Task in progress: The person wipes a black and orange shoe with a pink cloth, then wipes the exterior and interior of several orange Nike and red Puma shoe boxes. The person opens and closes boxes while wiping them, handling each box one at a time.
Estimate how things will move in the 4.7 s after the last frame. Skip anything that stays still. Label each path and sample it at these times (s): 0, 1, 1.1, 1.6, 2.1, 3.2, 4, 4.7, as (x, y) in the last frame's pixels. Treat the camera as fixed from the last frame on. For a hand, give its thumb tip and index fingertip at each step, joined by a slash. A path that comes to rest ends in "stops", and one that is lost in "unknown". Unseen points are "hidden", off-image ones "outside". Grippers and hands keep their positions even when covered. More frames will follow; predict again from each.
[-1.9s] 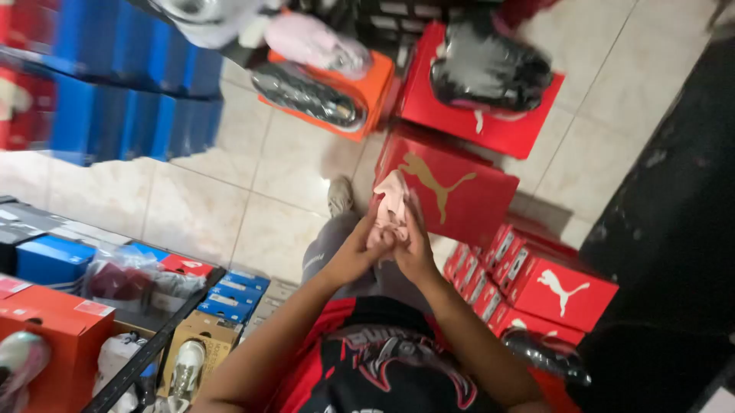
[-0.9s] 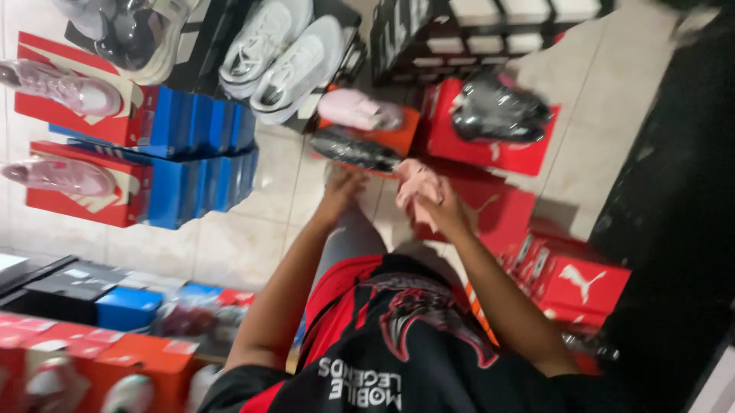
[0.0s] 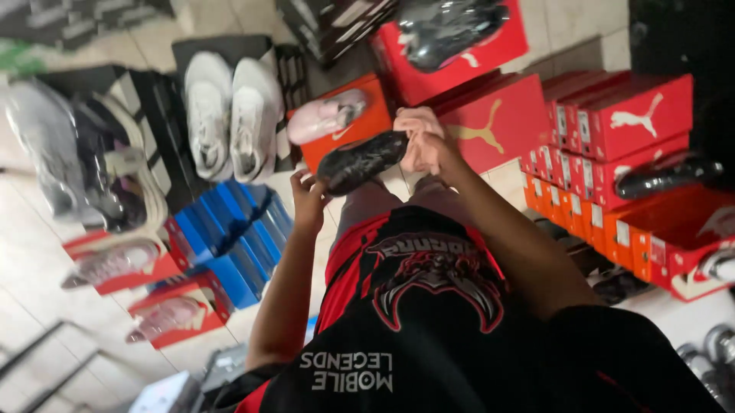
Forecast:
pink cloth: (418, 135) outside (623, 125) (541, 258) (634, 196) (518, 294) (545, 317) (585, 339)
black and orange shoe: (362, 162) (680, 153) (595, 133) (549, 158) (602, 174) (552, 296) (529, 248) (468, 209)
left hand: (326, 179)/(310, 174) (569, 145)/(568, 103) (507, 141)/(511, 108) (461, 187)/(458, 141) (493, 210)/(452, 159) (457, 341)/(395, 231) (485, 246)/(452, 185) (417, 225)/(425, 204)
right hand: (417, 117)/(409, 112) (718, 85)/outside (621, 169)/(639, 125) (540, 262)/(586, 192) (619, 265)/(560, 209) (529, 310)/(556, 274) (556, 376)/(518, 253) (492, 360)/(641, 231)

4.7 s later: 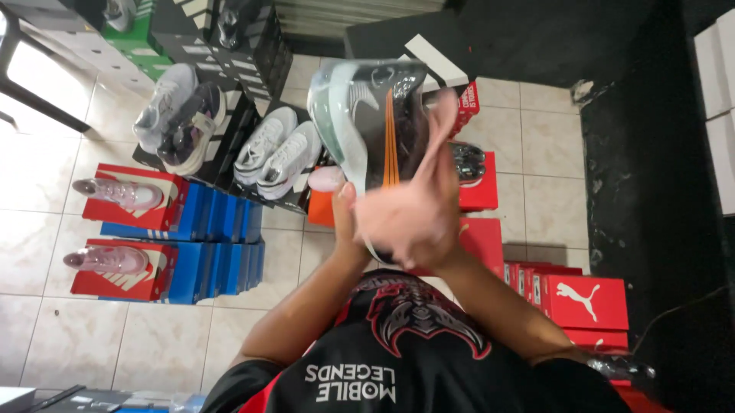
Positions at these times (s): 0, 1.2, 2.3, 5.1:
pink cloth: (404, 209) (436, 135) (472, 97) (405, 208)
black and orange shoe: (373, 143) (402, 199) (398, 176) (368, 139)
left hand: (351, 181)/(363, 182) (383, 202)/(393, 191) (385, 212)/(353, 143) (369, 183)/(348, 142)
right hand: (344, 175)/(438, 142) (434, 181)/(445, 106) (463, 134)/(420, 115) (380, 217)/(393, 169)

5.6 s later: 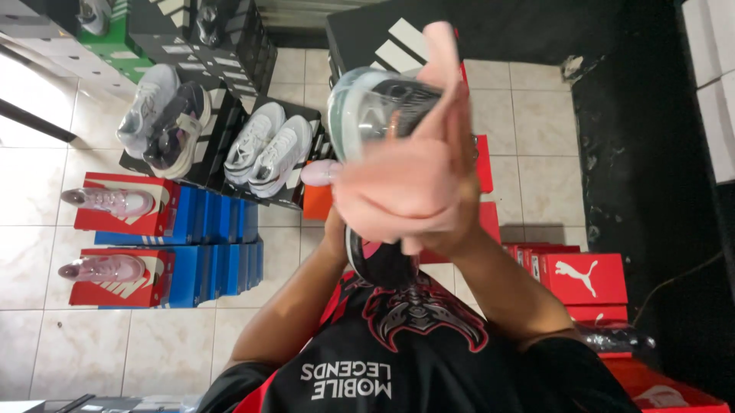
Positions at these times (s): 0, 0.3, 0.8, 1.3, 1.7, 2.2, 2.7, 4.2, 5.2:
pink cloth: (402, 178) (396, 147) (373, 255) (442, 201) (435, 229) (425, 179) (417, 189) (427, 164) (372, 241)
black and orange shoe: (381, 138) (374, 136) (328, 131) (372, 146) (436, 143) (419, 131) (405, 131) (392, 180) (347, 117)
left hand: (347, 176)/(337, 141) (339, 188)/(341, 155) (335, 200)/(347, 171) (368, 210)/(363, 159) (410, 205)/(377, 137) (407, 216)/(390, 181) (397, 194)/(360, 142) (380, 181)/(370, 167) (321, 151)/(332, 153)
right hand: (407, 254)/(460, 111) (410, 199)/(411, 170) (324, 193)/(411, 145) (477, 202)/(424, 203) (418, 173)/(491, 168) (406, 205)/(484, 128) (430, 200)/(435, 195) (477, 96)/(427, 161) (371, 165)/(367, 205)

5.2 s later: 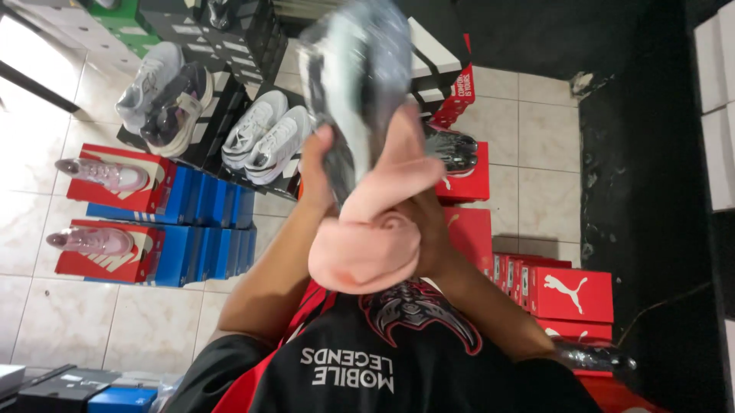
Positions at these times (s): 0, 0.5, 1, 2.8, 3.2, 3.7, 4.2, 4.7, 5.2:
pink cloth: (370, 229) (402, 188) (453, 260) (552, 369) (532, 363) (530, 357) (551, 321) (482, 250) (484, 240)
black and orange shoe: (358, 103) (390, 120) (438, 159) (588, 329) (563, 317) (557, 316) (593, 311) stops
left hand: (328, 135)/(339, 139) (349, 138)/(386, 122) (414, 208)/(404, 162) (567, 347)/(584, 315) (545, 334)/(559, 308) (534, 327)/(551, 307) (522, 296)/(531, 285) (429, 254)/(419, 237) (436, 257)/(424, 241)
right hand: (379, 149)/(369, 192) (372, 233)/(321, 293) (498, 312)/(465, 354) (544, 363)/(546, 354) (523, 359)/(519, 362) (515, 353)/(515, 356) (543, 322)/(547, 329) (465, 274)/(498, 251) (461, 260)/(477, 237)

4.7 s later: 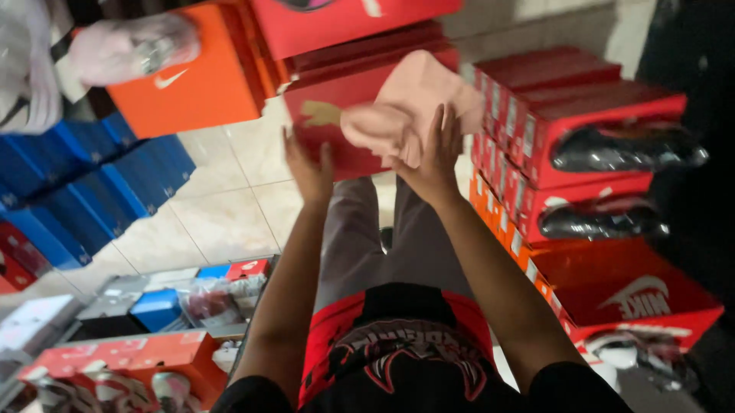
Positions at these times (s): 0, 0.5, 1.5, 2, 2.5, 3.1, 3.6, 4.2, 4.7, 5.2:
pink cloth: (411, 112) (413, 89) (359, 75) (210, 22) (222, 50) (255, 53) (259, 167) (281, 152) (276, 94) (258, 99)
small pink shoe: (136, 48) (136, 48) (136, 48) (127, 55) (129, 76) outside outside outside hidden hidden
orange Nike shoe box: (178, 76) (178, 76) (178, 76) (178, 76) (178, 76) (178, 76) (178, 76) (178, 76) (219, 92) (169, 105)
left hand: (327, 143)/(296, 124) (342, 139)/(311, 121) (286, 142)/(263, 127) (111, 72)/(89, 63) (86, 92)/(52, 81) (2, 64)/outside outside (113, 86)/(100, 72) (198, 121)/(187, 123) (158, 147)/(139, 144)
right hand: (388, 164)/(439, 110) (382, 134)/(397, 89) (381, 86)/(378, 57) (205, 27)/(236, 9) (216, 38)/(221, 27) (279, 58)/(283, 32) (268, 167)/(278, 123) (282, 141)/(299, 120) (273, 96)/(302, 82) (259, 115)/(278, 95)

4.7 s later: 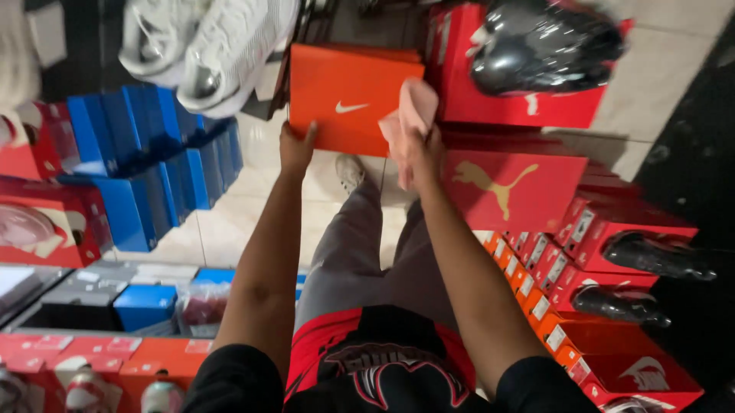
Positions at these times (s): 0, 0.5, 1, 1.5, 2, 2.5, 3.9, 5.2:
pink cloth: (409, 124) (414, 126) (542, 195) (436, 165) (466, 171) (505, 173) (400, 166) (449, 141)
orange Nike shoe box: (354, 103) (344, 103) (483, 182) (482, 191) stops
left hand: (318, 121)/(296, 118) (309, 136)/(284, 126) (440, 203)/(406, 177) (412, 190)/(406, 169) (417, 192)/(409, 167) (414, 186)/(407, 160) (397, 170)/(388, 156) (470, 175)/(478, 150)
right hand: (413, 126)/(433, 123) (416, 141)/(429, 128) (541, 212)/(550, 198) (428, 192)/(444, 150) (448, 197)/(475, 160) (483, 197)/(512, 161) (500, 180)/(543, 150) (502, 178)/(557, 155)

